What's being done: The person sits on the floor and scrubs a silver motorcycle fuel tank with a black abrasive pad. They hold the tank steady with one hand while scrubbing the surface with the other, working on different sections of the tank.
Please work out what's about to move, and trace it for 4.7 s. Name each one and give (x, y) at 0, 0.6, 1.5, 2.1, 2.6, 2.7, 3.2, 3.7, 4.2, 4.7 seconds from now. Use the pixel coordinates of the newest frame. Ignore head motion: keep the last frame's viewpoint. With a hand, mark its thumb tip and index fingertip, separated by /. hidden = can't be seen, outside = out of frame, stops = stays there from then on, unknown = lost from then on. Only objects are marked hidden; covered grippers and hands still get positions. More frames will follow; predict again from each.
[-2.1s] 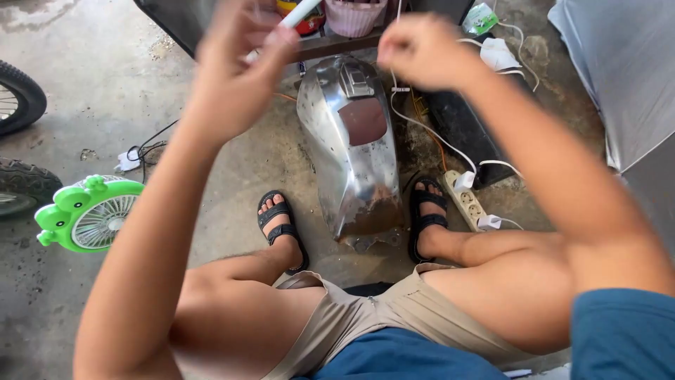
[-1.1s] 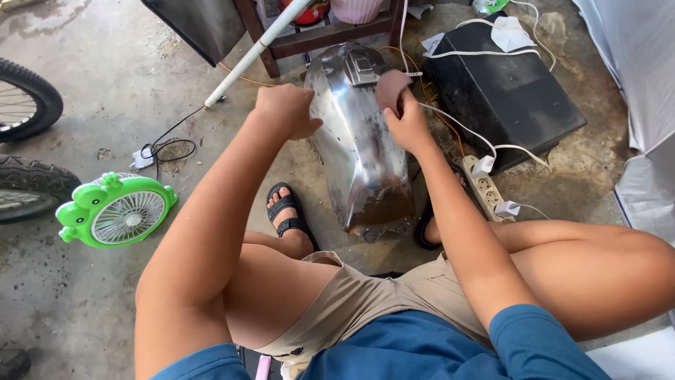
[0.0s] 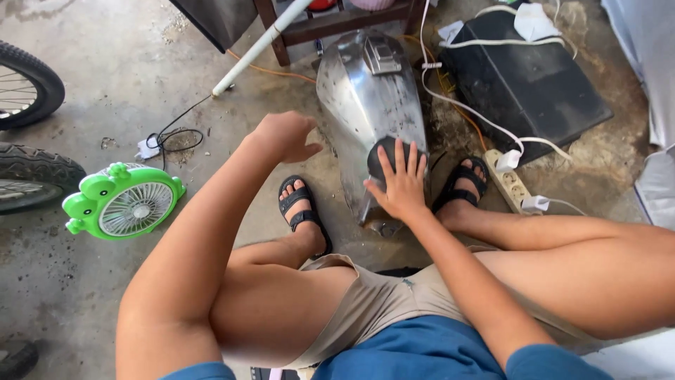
silver motorcycle fuel tank: (371, 121) (371, 121) (348, 124) (353, 128) (354, 121) stops
black abrasive pad: (390, 159) (388, 156) (367, 107) (372, 106) (377, 104) (377, 105) (380, 105) (381, 119) (383, 141) (382, 146)
left hand: (314, 148)/(306, 131) (320, 120)/(317, 120) (324, 145)/(335, 140) (326, 144)/(338, 140) (327, 138)/(337, 136) (326, 138)/(336, 136) (336, 136)/(340, 136) stops
right hand: (365, 183)/(379, 147) (359, 181)/(373, 145) (339, 124)/(355, 94) (342, 123)/(361, 93) (345, 121)/(364, 91) (345, 123)/(362, 93) (347, 125)/(367, 93) (350, 141)/(370, 107) (353, 169)/(371, 130) (353, 175)/(370, 136)

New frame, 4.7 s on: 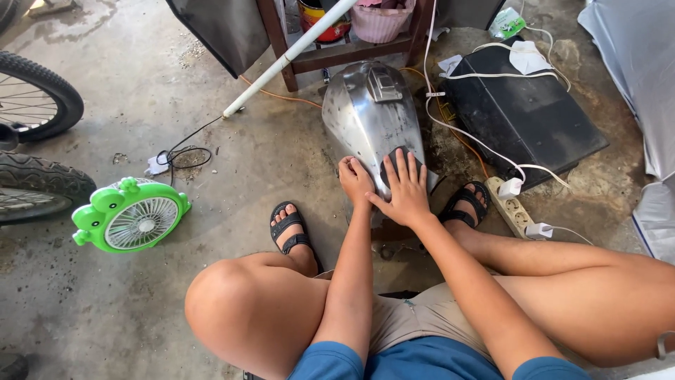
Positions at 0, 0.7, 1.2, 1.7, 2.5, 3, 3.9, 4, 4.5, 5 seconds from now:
silver motorcycle fuel tank: (373, 139) (374, 143) (371, 141) (377, 149) (375, 151) (376, 147) (383, 184) (383, 186) (378, 165) (378, 147)
black abrasive pad: (400, 168) (408, 158) (410, 174) (414, 186) (418, 184) (411, 192) (407, 193) (415, 181) (408, 202) (410, 177)
left hand: (354, 159)/(354, 160) (350, 164)/(353, 164) (345, 163)/(349, 162) (350, 167)/(353, 168) (348, 172)/(351, 172) stops
right hand: (369, 194)/(386, 157) (371, 180)/(396, 144) (379, 199)/(402, 164) (387, 200)/(410, 173) (389, 195)/(416, 172) (377, 206)/(405, 179) (375, 206)/(400, 179) (391, 190)/(411, 169) (372, 215)/(399, 189) (384, 186)/(404, 165)

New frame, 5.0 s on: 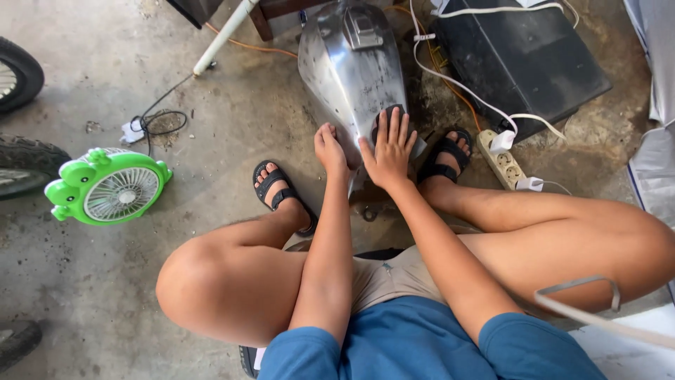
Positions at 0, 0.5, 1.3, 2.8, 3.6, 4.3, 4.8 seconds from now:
black abrasive pad: (389, 126) (395, 106) (395, 108) (405, 108) (390, 110) (390, 109) (381, 101)
left hand: (324, 125)/(329, 124) (383, 205)/(375, 207) (394, 271)/(381, 270) (353, 371)/(348, 356) (386, 263)/(396, 264) (373, 258)/(368, 270) (405, 240)/(412, 246)
right hand: (361, 138)/(383, 111) (365, 118)/(389, 93) (366, 120)/(390, 95) (373, 113)/(406, 89) (353, 132)/(375, 95) (350, 132)/(378, 94) (340, 125)/(371, 86)

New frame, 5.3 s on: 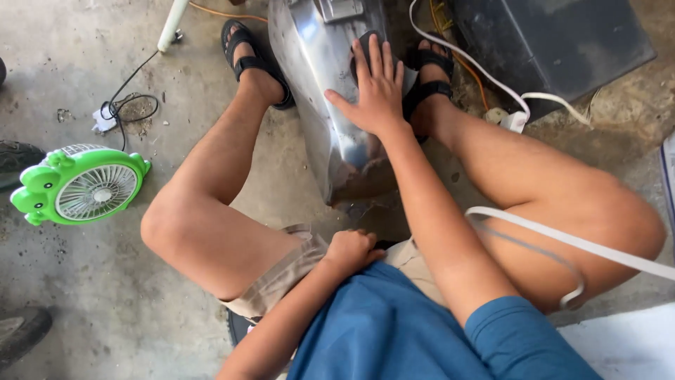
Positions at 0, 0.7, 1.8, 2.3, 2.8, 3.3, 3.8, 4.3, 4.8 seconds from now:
silver motorcycle fuel tank: (335, 82) (335, 82) (316, 80) (306, 80) (300, 91) (272, 94) (268, 98) (271, 93) (289, 114)
black abrasive pad: (372, 58) (370, 119) (380, 105) (374, 118) (329, 127) (280, 118) (340, 95) (344, 91) (337, 179)
left hand: (380, 253)/(366, 246) (300, 107)/(282, 98) (290, 100)/(283, 94) (327, 102)/(274, 90) (265, 90)/(233, 87) (233, 102)/(211, 96) (220, 105)/(198, 97) (223, 113)/(200, 99) (235, 136)/(219, 114)
right hand: (328, 93)/(357, 42) (336, 139)/(365, 104) (362, 110)/(383, 85) (335, 128)/(374, 99) (293, 155)/(329, 107) (250, 153)/(263, 100) (314, 88)/(343, 88) (323, 75)/(339, 88) (329, 133)/(337, 139)

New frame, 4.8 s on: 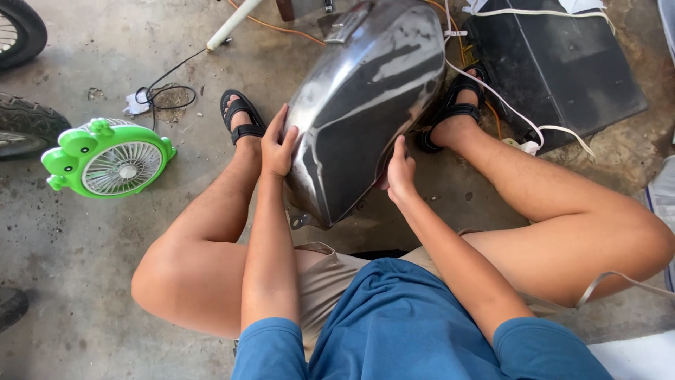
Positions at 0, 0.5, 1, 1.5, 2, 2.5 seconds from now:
silver motorcycle fuel tank: (361, 111) (383, 123) stops
black abrasive pad: (388, 177) (396, 193) (431, 94) (400, 94) (384, 108) (406, 97)
left hand: (298, 125)/(286, 105) (326, 115)/(315, 97) (330, 108)/(331, 99) (340, 97)/(328, 103) (345, 87)/(339, 92) (351, 84)/(342, 88)
right hand: (397, 130)/(391, 144) (412, 156)/(401, 167) (413, 104)/(424, 80) (359, 116)/(384, 75) (344, 152)/(356, 101) (363, 129)/(386, 80)

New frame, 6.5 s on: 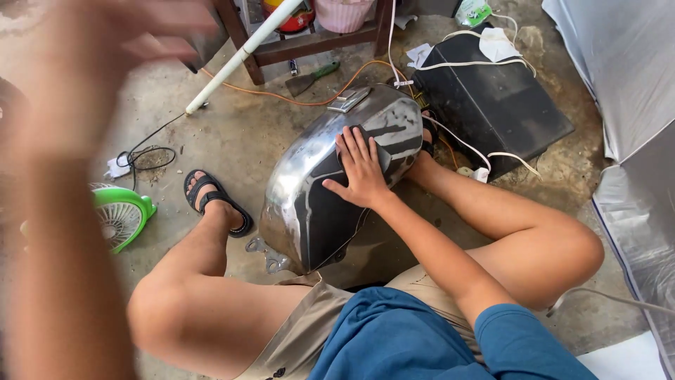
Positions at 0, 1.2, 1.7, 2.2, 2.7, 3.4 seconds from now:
black abrasive pad: (359, 149) (357, 142) (356, 131) (382, 128) (377, 133) (361, 156)
left hand: (170, 23)/(215, 33) (315, 140)/(305, 144) (296, 139)/(296, 154) stops
right hand: (326, 176)/(341, 133) (328, 171)/(340, 128) (330, 157)/(339, 119) (348, 144)/(367, 113) (345, 149)/(366, 118) (328, 170)/(351, 136)

